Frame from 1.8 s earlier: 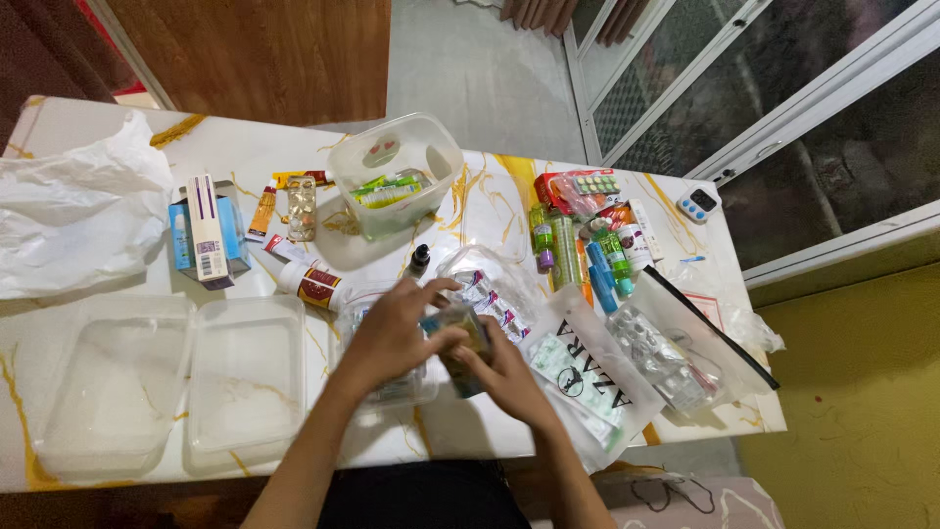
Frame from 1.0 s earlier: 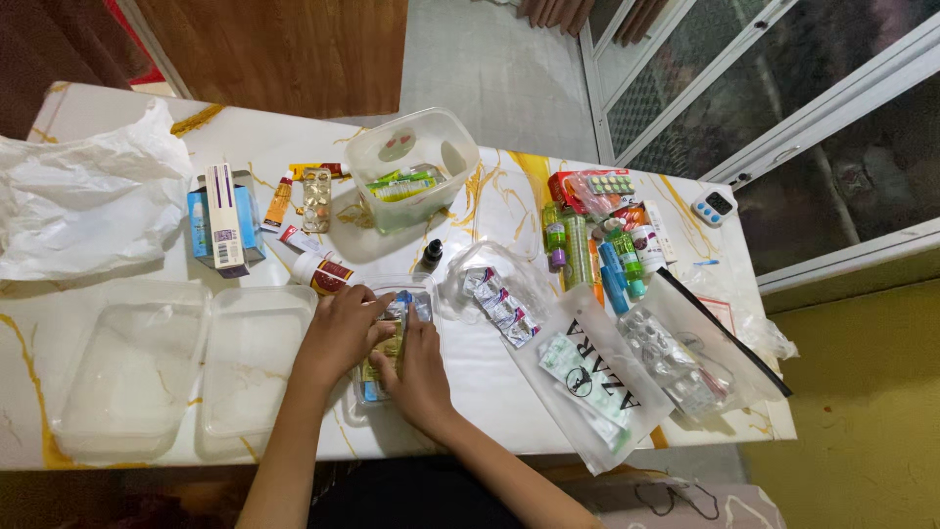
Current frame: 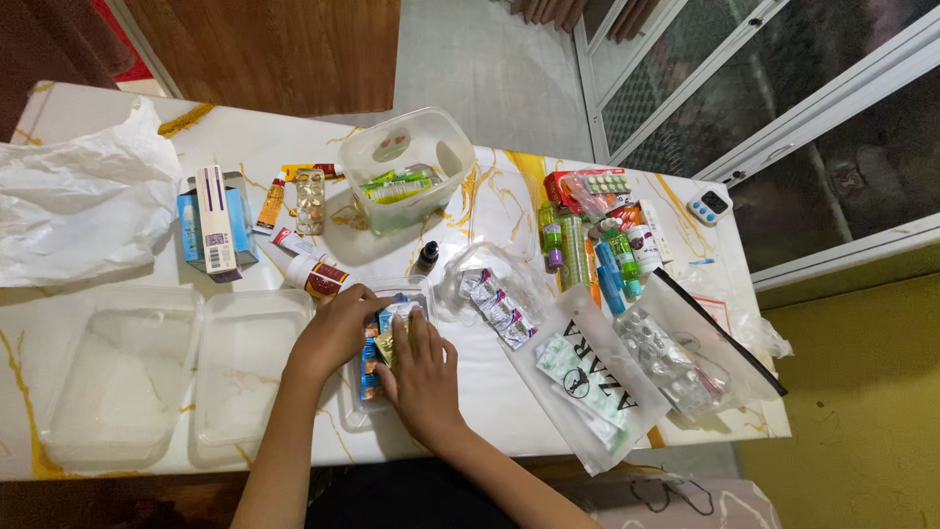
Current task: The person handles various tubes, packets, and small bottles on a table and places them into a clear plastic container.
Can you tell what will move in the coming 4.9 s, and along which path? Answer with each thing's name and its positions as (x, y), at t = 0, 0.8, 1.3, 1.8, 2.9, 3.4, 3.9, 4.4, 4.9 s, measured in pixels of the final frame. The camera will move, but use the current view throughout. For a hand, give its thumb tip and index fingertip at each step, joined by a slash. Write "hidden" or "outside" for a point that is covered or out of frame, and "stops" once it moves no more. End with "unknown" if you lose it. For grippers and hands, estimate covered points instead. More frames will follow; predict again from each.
gold blister pack: (386, 347) (417, 368) (436, 382) stops
silver and purple pill strip: (496, 307) (496, 307) (496, 307) (488, 291) (494, 350) (493, 342) (510, 323) (490, 346) (491, 353)
left hand: (365, 325)/(389, 302) (405, 350)/(410, 317) (428, 356)/(427, 321) (431, 356)/(430, 317) (492, 339)/(495, 299) (480, 357)/(485, 303) (503, 359)/(484, 301) (481, 327)/(475, 320) (490, 333)/(487, 327)
right hand: (378, 367)/(402, 318) (403, 374)/(416, 327) (479, 336)/(487, 314) (486, 301)/(499, 276) (507, 330)/(508, 298) (522, 317)/(536, 302) (532, 318)/(556, 303) (515, 328)/(529, 300) (501, 332)/(506, 328)

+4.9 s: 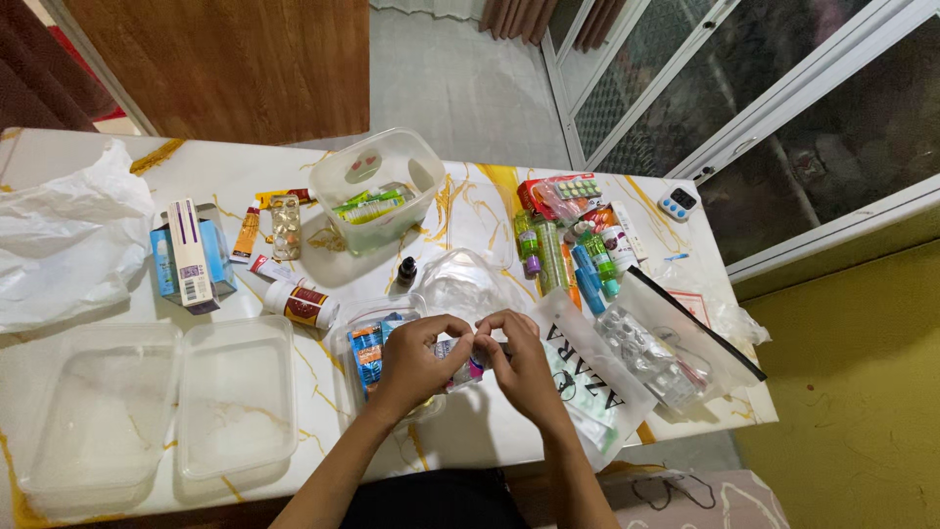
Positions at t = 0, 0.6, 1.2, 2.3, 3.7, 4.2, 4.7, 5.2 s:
silver and purple pill strip: (463, 360) (464, 349) (444, 380) (462, 361) (457, 339) (457, 326) (450, 320) (409, 314)
thin clear plastic bag: (463, 287) (463, 287) (463, 287) (463, 287) (459, 322) (461, 359) (460, 363) (441, 359)
left hand: (468, 342)/(466, 336) (460, 326)/(462, 327) (466, 349)/(463, 341) (471, 336)/(471, 338) (469, 333)/(460, 333) (464, 315)/(470, 316) (466, 313)/(460, 311) (420, 292)/(426, 291)
right hand: (480, 340)/(484, 335) (508, 343)/(497, 324) (480, 354)/(482, 341) (481, 342)/(481, 339) (476, 347)/(483, 342) (481, 332)/(485, 326) (483, 322)/(491, 320) (422, 394)/(428, 381)

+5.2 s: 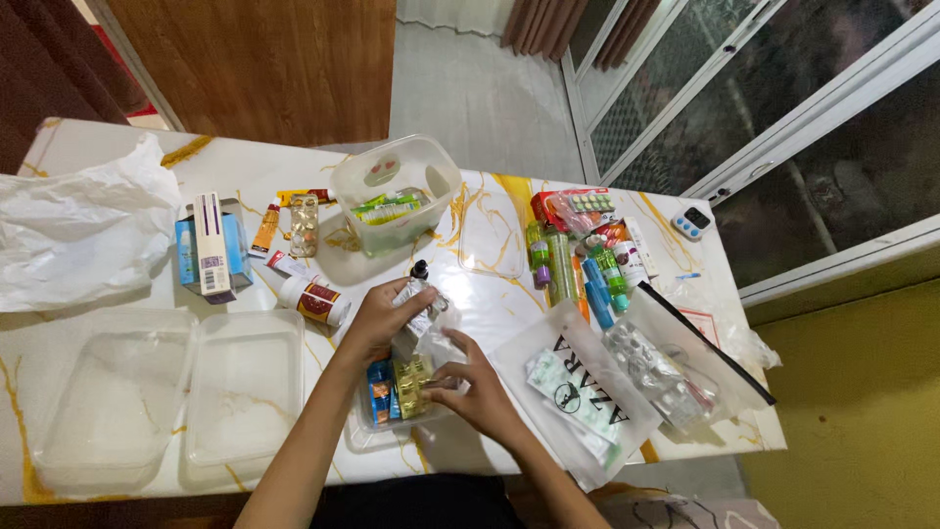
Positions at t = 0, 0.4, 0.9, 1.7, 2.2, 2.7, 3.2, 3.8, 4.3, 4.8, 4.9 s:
silver and purple pill strip: (419, 314) (414, 329) hidden hidden hidden (462, 339) (447, 329) (460, 344) (468, 356) (477, 368) (478, 370)
thin clear plastic bag: (448, 360) (492, 319) (487, 339) (480, 342) (491, 345) (493, 331) (484, 323) (501, 331) (523, 327) (522, 321) (521, 319)
left hand: (430, 293)/(436, 293) (429, 303)/(413, 294) (452, 332)/(449, 307) (460, 326)/(458, 313) (459, 318)/(463, 281) (480, 311)/(467, 306) (451, 294)/(438, 290) (466, 308)/(462, 306) (477, 322)/(483, 282) (481, 330)/(500, 284) (481, 334)/(497, 284)
right hand: (428, 395)/(435, 382) (520, 325)/(516, 321) (579, 317)/(570, 312) (493, 371)/(491, 302) (512, 386)/(488, 313) (498, 363)/(475, 309) (526, 305)/(534, 296) (552, 325)/(553, 301) (573, 330)/(577, 304) (688, 277)/(683, 272) (690, 273)/(684, 267)

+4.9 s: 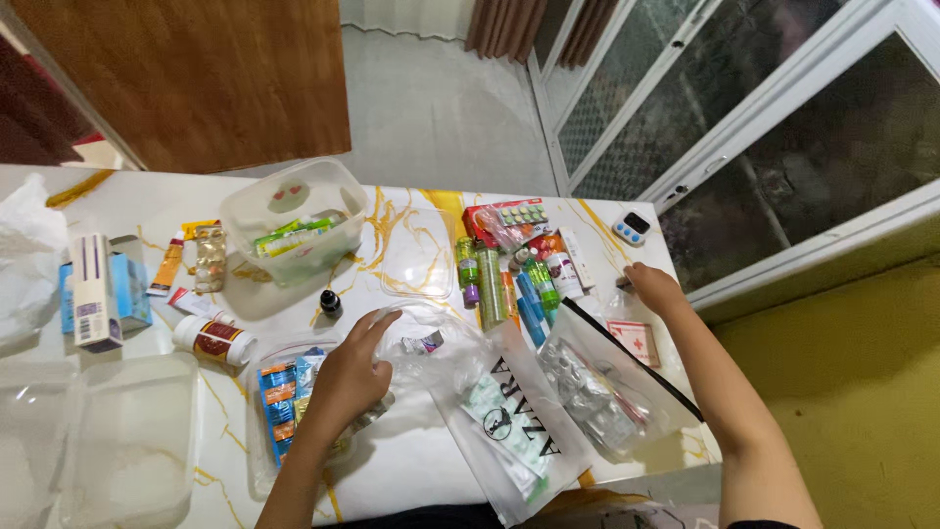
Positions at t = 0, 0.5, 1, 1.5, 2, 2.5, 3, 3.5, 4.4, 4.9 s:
silver and purple pill strip: (374, 407) (373, 409) (358, 400) (355, 396) (357, 393) (380, 378) (496, 315) (561, 280) hidden hidden
thin clear plastic bag: (426, 347) (412, 351) (399, 352) (400, 352) (404, 349) (436, 323) (640, 255) (624, 266) (632, 270) (621, 270)
left hand: (379, 366)/(397, 312) (396, 366)/(391, 313) (360, 368)/(370, 306) (363, 361)/(370, 301) (366, 354)/(373, 297) (395, 335)/(407, 272) (579, 248)/(608, 210) (571, 258)/(593, 238) (583, 255)/(604, 243) (575, 271)/(598, 250)
right hand: (631, 281)/(627, 274) (589, 267)/(590, 258) (404, 370)/(385, 327) (411, 289)/(400, 257) (409, 297)/(407, 288) (482, 308)/(476, 284) (698, 255)/(699, 246) (657, 290)/(665, 275) (663, 334)/(641, 301) (649, 349)/(614, 304)

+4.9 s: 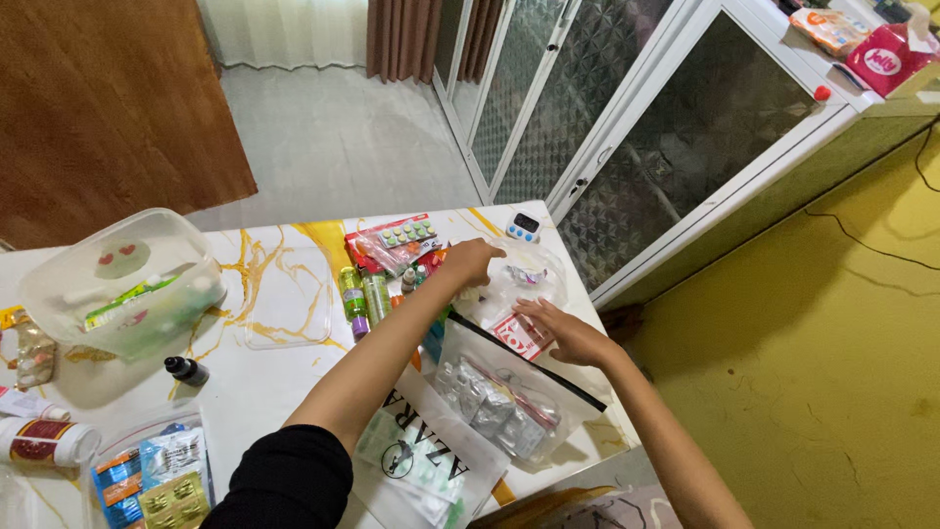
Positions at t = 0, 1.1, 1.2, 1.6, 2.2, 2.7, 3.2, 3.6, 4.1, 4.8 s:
gold blister pack: (175, 503) (175, 503) (175, 503) (175, 503) (175, 503) (175, 503) (141, 521) outside outside outside
silver and purple pill strip: hidden (122, 488) (64, 516) outside outside outside outside outside outside outside
thin clear plastic bag: (524, 273) (507, 285) stops
left hand: (483, 281)/(503, 256) (244, 301)/(272, 314) (218, 316)/(243, 316) (216, 417)/(204, 402) (175, 461)/(176, 406) (148, 486)/(123, 448) (175, 502)/(155, 467) (73, 521)/(72, 486) (120, 511)/(123, 484) (156, 508)/(145, 461)
right hand: (555, 350)/(513, 311) (314, 411)/(317, 378) (298, 426)/(305, 389) (233, 464)/(228, 413) (207, 464)/(203, 411) (236, 441)/(239, 375) (234, 456)/(230, 388) (178, 497)/(162, 428) (174, 510)/(165, 448) (166, 519)/(134, 464)

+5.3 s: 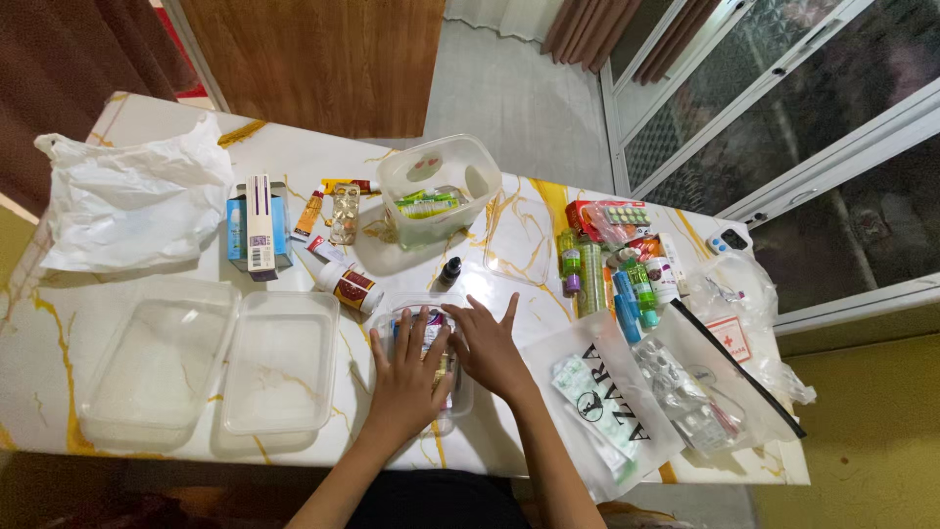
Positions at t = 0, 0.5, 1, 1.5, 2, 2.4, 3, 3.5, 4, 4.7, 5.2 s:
small clear container with sachets: (420, 363) (420, 363) (431, 365) (453, 364) (458, 370) (474, 359) stops
left hand: (450, 375)/(444, 325) (447, 381)/(438, 328) (456, 395)/(454, 334) (478, 384)/(468, 331) (436, 359)/(446, 323) (452, 338)/(466, 305) (464, 325)/(472, 309) (468, 318)/(472, 301) (452, 327)/(467, 295) (463, 329)/(470, 307) (462, 329)/(475, 302)
right hand: (452, 339)/(445, 308) (449, 342)/(454, 316) (459, 343)/(455, 319) (482, 329)/(477, 303) (445, 367)/(451, 323) (457, 352)/(470, 310) (469, 347)/(479, 306) (467, 345)/(482, 301) (524, 323)/(517, 305) (505, 322)/(497, 308) (504, 325)/(502, 307)

